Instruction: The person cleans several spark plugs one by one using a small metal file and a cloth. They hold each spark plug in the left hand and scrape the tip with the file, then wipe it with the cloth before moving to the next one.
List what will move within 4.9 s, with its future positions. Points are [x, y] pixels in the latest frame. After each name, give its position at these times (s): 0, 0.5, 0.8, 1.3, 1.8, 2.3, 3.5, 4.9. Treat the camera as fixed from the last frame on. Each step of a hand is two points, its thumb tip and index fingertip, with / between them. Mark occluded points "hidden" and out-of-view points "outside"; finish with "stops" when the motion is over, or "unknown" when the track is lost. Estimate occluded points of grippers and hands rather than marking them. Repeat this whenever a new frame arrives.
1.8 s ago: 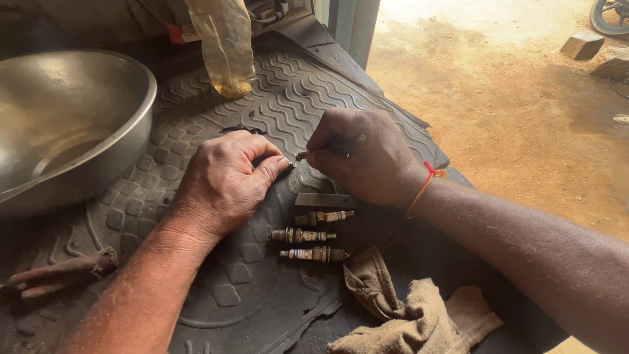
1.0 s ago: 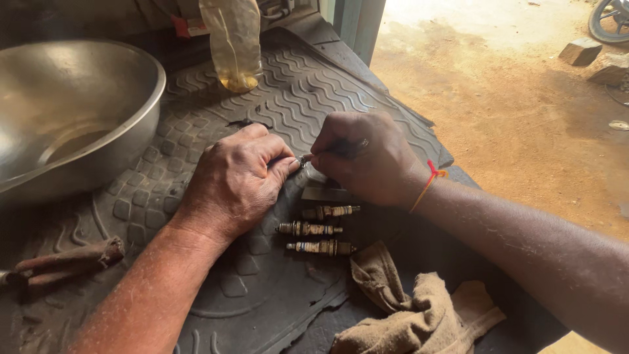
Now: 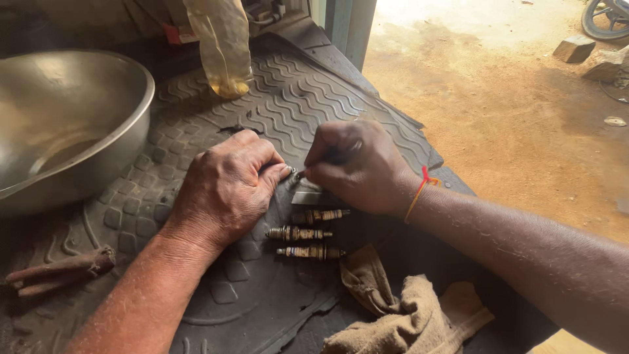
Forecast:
spark plug: [289, 171] [292, 169] [277, 175] [276, 169] [273, 168] [266, 162] [269, 159] [276, 165]
slim dark metal rod tool: [324, 162] [325, 157] [336, 132] [330, 136] [327, 134] [312, 149] [293, 158] [293, 158]
left hand: [286, 166]/[277, 167] [284, 168]/[277, 169] [275, 179]/[276, 165] [279, 178]/[281, 162] [280, 179]/[281, 161] [271, 173]/[272, 155] [274, 171]/[280, 156] [277, 179]/[279, 164]
right hand: [309, 167]/[315, 163] [312, 168]/[316, 164] [332, 137]/[333, 135] [325, 143]/[332, 139] [327, 146]/[327, 133] [331, 164]/[303, 158] [310, 214]/[309, 200] [313, 221]/[307, 199]

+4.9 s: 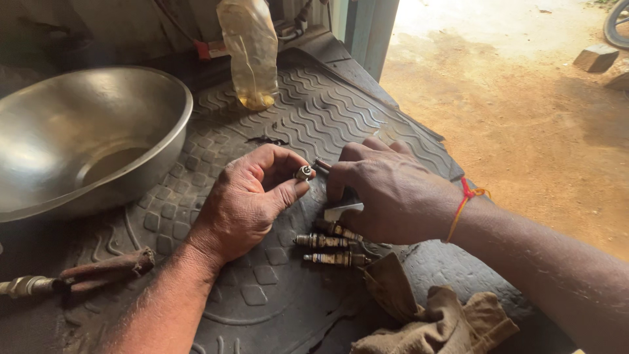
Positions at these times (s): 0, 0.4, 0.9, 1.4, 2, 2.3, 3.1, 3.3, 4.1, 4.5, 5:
small flat metal file blade: [344, 210] [349, 203] [348, 171] [325, 173] [322, 172] [320, 170] [320, 172] [319, 171] [322, 168] [324, 168] [331, 173]
right hand: [339, 226]/[332, 205] [341, 219]/[334, 207] [336, 177]/[341, 165] [330, 184]/[337, 179] [327, 180]/[335, 174] stops

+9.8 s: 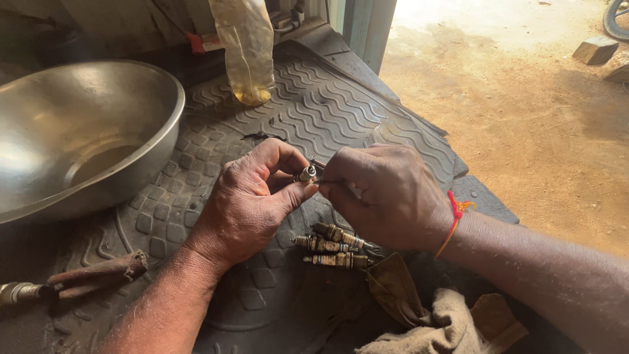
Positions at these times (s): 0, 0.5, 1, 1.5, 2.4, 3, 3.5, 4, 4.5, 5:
small flat metal file blade: [333, 182] [337, 171] [337, 167] [338, 165] [337, 169] [341, 170] [337, 171] [336, 170] [335, 172] [337, 175]
right hand: [323, 185]/[334, 177] [325, 175]/[331, 168] [325, 174]/[334, 164] [323, 179]/[333, 169] [324, 176]/[335, 167] [325, 175]/[334, 168] [324, 178]/[334, 168] [324, 175]/[333, 167] [322, 178]/[330, 168] [323, 178]/[330, 172]

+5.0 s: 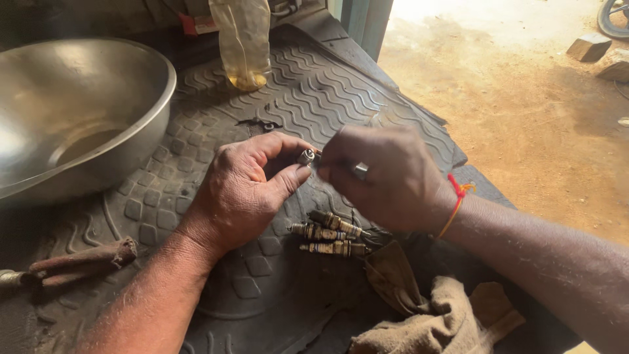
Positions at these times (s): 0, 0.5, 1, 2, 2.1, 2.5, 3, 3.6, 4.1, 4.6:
spark plug: [305, 158] [306, 160] [307, 162] [297, 180] [298, 175] [300, 177] [299, 180] stops
small flat metal file blade: [336, 164] [338, 157] [338, 161] [353, 153] [352, 162] hidden hidden hidden hidden hidden
left hand: [306, 167]/[310, 150] [309, 172]/[313, 153] [311, 175]/[311, 155] [304, 187]/[309, 166] [300, 185]/[302, 169] [295, 178]/[303, 167] stops
right hand: [322, 166]/[329, 161] [326, 162]/[332, 154] [327, 167]/[332, 158] [344, 162]/[333, 156] [340, 174]/[333, 172] [332, 167]/[325, 163] [326, 182]/[322, 177] stops

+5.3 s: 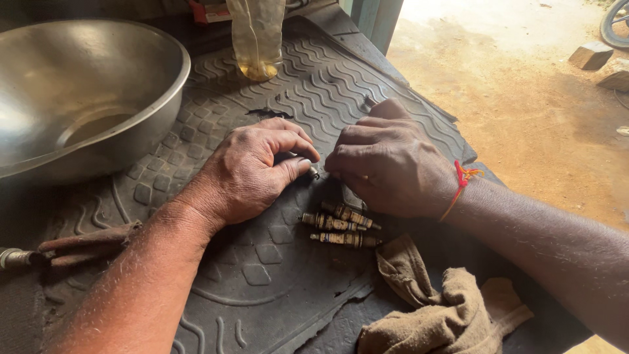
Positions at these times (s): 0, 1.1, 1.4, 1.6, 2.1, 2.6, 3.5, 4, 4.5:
spark plug: [311, 171] [305, 177] [291, 184] [294, 183] [300, 182] [305, 176] [309, 173] [310, 170] [309, 167]
small flat metal file blade: hidden hidden hidden hidden hidden hidden [328, 174] [343, 169] [346, 152]
left hand: [309, 170]/[314, 159] [300, 182]/[307, 162] [289, 193]/[300, 171] [289, 191]/[297, 168] [294, 188]/[299, 172] [300, 178]/[305, 165] [304, 173]/[310, 162] [309, 161]/[308, 154] [307, 158]/[304, 148]
right hand: [339, 176]/[332, 170] [337, 181]/[326, 178] [337, 192]/[324, 187] [326, 186]/[320, 186] [333, 186]/[329, 182] [336, 180]/[330, 179] [339, 177]/[332, 174] [333, 177]/[329, 174] [339, 163]/[338, 156]

